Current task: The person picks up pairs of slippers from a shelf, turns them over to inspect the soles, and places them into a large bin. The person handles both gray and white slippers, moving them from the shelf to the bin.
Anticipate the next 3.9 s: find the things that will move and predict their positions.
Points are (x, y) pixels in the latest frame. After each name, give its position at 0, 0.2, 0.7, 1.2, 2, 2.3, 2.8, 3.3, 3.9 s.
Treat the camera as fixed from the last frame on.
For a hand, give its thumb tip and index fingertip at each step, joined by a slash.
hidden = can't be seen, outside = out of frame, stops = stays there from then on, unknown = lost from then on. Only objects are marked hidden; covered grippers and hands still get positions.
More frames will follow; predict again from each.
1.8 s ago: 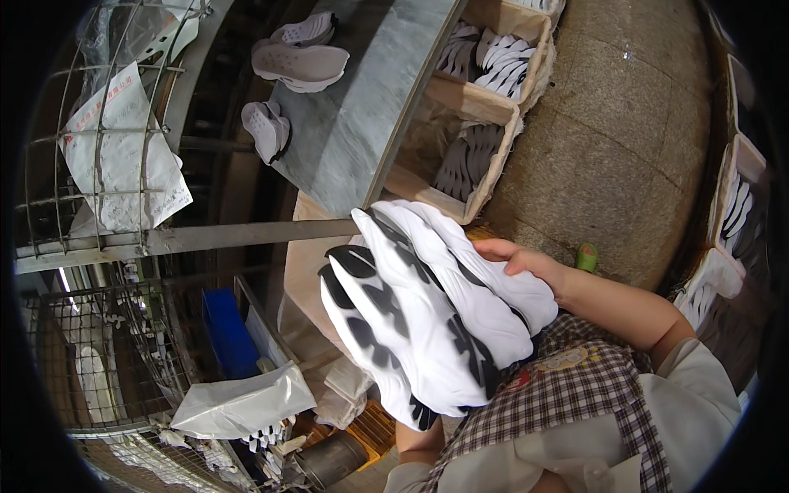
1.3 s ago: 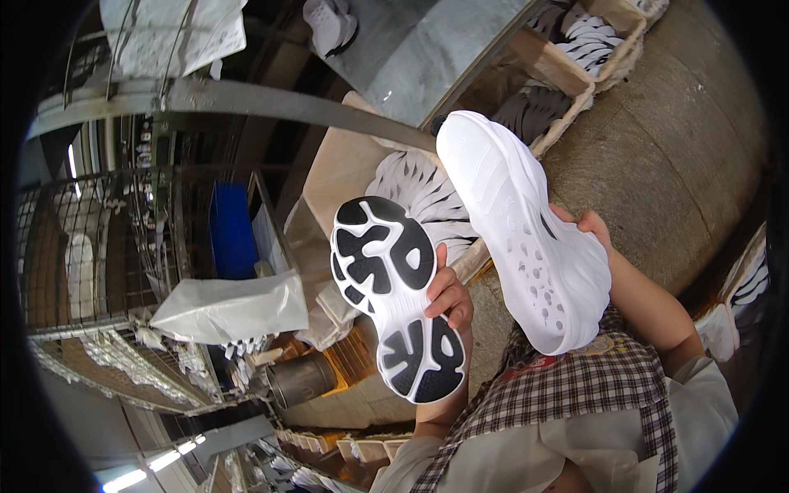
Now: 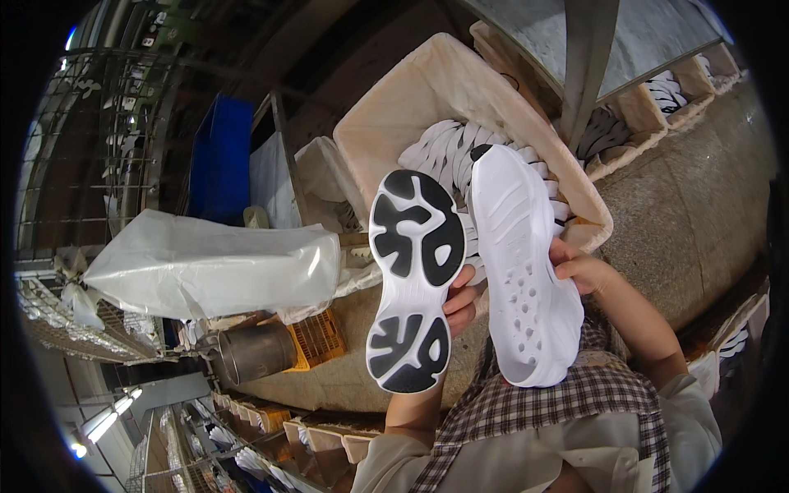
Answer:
stack of white soles with black tread: (478, 274) (468, 261) (467, 257) (434, 146) (451, 185) (447, 183) (439, 162) (443, 169) (443, 169)
left hand: (419, 268)/(447, 273) (432, 252)/(432, 222) (443, 247)/(425, 233) (412, 156)/(380, 123) (458, 171)/(444, 159) (452, 172)/(431, 153) (463, 200)/(448, 181) (502, 264)/(486, 252) (612, 204)/(611, 173)
right hand: (557, 277)/(522, 237) (527, 268)/(507, 228) (484, 247)/(473, 219) (454, 176)/(470, 159) (501, 236)/(498, 232) (580, 199)/(572, 186) outside/(639, 1) outside outside

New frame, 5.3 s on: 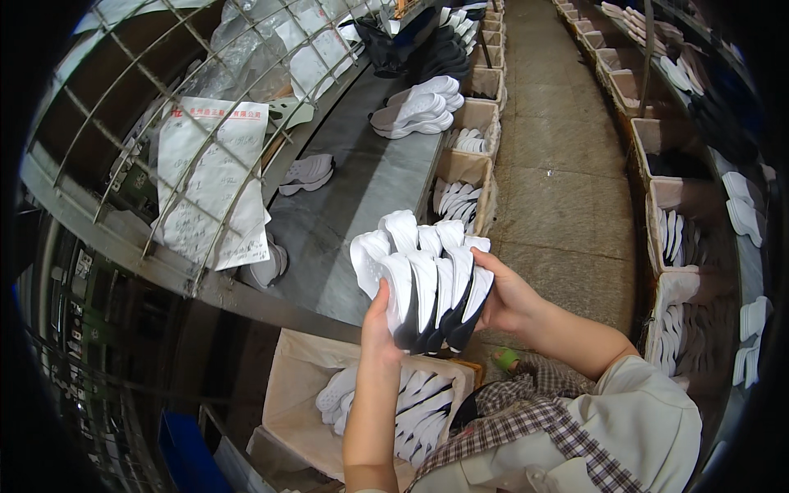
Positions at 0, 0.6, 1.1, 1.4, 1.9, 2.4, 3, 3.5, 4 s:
stack of white soles with black tread: (422, 281) (422, 318) (419, 327) (408, 325) (352, 376) (302, 442) (328, 466) (349, 469) (344, 468)
left hand: (381, 279)/(408, 267) (381, 302)/(410, 286) (372, 310)/(403, 290) (361, 329)/(390, 299) (331, 363)/(346, 330) (292, 433)/(301, 399) (313, 481)/(315, 451) (307, 462)/(314, 431) (328, 483)/(337, 452)
right hand: (474, 249)/(449, 263) (488, 274)/(458, 283) (482, 284)/(450, 288) (482, 322)/(476, 279) (439, 406)/(436, 340) (378, 451)/(348, 367) (345, 436)/(310, 415) (349, 424)/(339, 418) (377, 435)/(351, 434)

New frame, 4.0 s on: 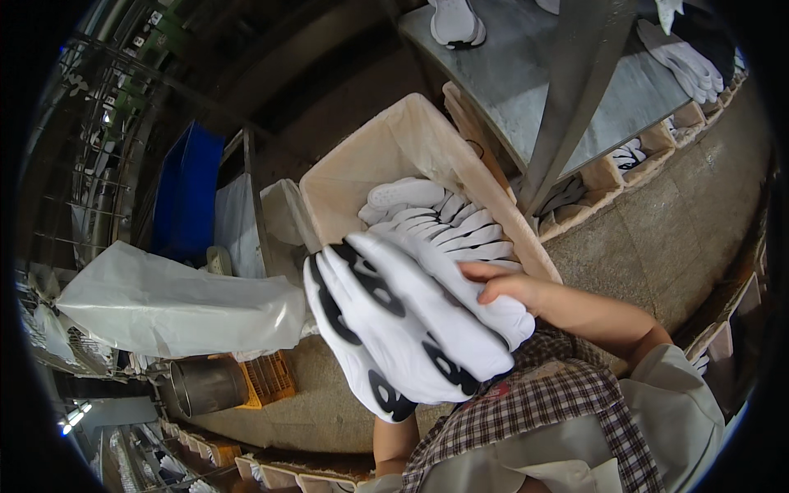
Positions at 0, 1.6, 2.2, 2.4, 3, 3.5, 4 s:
stack of white soles with black tread: (417, 320) (417, 279) (472, 235) (472, 243) (434, 191) (415, 174) (415, 174)
single white sole with black tread: (406, 194) (406, 194) (396, 191) (406, 197) (413, 207) (421, 217) (410, 222)
left hand: (363, 317)/(400, 282) (395, 281)/(398, 276) (403, 192)/(387, 180) (425, 186)/(409, 171) (409, 220)/(407, 216) (417, 225)/(413, 217) (418, 225)/(411, 220)
right hand: (487, 304)/(439, 273) (417, 253)/(408, 235) (466, 224)/(462, 234) (474, 230)/(470, 240) (397, 150)/(400, 160) (411, 222)/(410, 198) (430, 213)/(429, 200)

